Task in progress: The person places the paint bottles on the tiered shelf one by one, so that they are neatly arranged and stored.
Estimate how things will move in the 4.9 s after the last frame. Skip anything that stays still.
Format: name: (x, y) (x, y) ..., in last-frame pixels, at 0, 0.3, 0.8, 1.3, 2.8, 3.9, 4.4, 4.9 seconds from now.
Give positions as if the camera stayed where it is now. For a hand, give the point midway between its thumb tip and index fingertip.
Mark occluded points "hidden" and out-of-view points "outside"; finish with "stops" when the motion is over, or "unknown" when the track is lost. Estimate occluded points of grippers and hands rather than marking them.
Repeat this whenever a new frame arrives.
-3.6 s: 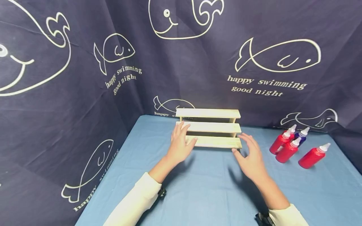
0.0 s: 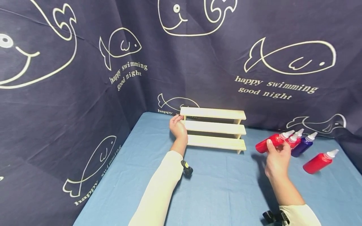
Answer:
red paint bottle with white nozzle: (271, 143) (267, 140) (256, 137) (249, 132) (239, 120) stops
right hand: (277, 140) (271, 137) (260, 133) (252, 130) (242, 119) (242, 122) (246, 128) (263, 132)

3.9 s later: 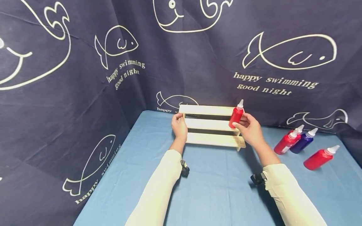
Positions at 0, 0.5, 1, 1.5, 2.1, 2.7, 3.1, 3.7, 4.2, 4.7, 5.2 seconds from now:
red paint bottle with white nozzle: (285, 143) (285, 143) (285, 143) (285, 143) (285, 143) (285, 143) (280, 143) (275, 145) stops
right hand: (241, 119) (246, 125) (262, 129) (290, 123) (301, 129) (299, 135) (297, 138) (292, 139) (291, 141) (287, 141) (286, 142)

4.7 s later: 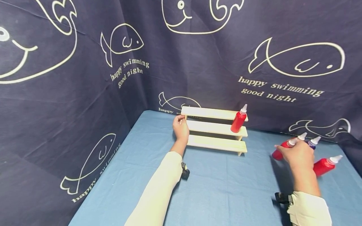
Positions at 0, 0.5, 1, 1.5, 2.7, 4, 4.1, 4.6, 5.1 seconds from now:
red paint bottle with white nozzle: (282, 150) (282, 150) (274, 150) (266, 144) (251, 137) (235, 134) (234, 134) (231, 131) (228, 128)
right hand: (290, 147) (288, 149) (283, 145) (275, 139) (259, 133) (242, 133) (241, 133) (237, 131) (232, 128)

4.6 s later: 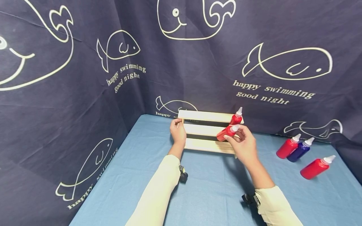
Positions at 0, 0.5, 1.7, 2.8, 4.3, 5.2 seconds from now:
red paint bottle with white nozzle: (227, 133) (223, 130) (219, 123) (216, 122) stops
right hand: (233, 133) (228, 130) (224, 123) (221, 122) (224, 130) (226, 135)

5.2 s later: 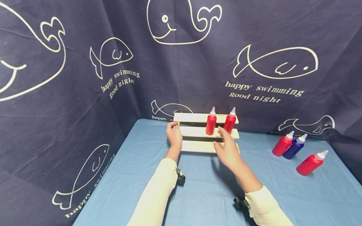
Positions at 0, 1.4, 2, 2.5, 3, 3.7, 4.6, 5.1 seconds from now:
red paint bottle with white nozzle: (283, 145) (283, 145) (283, 145) (283, 145) (283, 145) (282, 142) (276, 141) (269, 140)
right hand: (220, 135) (251, 134) (264, 133) (276, 132) (290, 135) (288, 138) (281, 139) (276, 134)

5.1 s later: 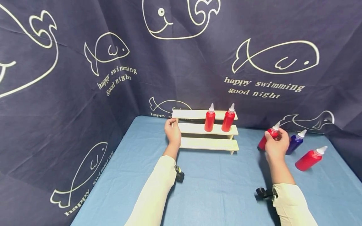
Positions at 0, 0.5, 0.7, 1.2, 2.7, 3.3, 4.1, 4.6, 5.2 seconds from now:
red paint bottle with white nozzle: (269, 137) (261, 135) (257, 134) (251, 132) (237, 133) (234, 136) (225, 137) (217, 138) (210, 136)
right hand: (276, 130) (269, 127) (267, 126) (260, 124) (245, 125) (241, 126) (232, 130) (226, 134) (219, 137)

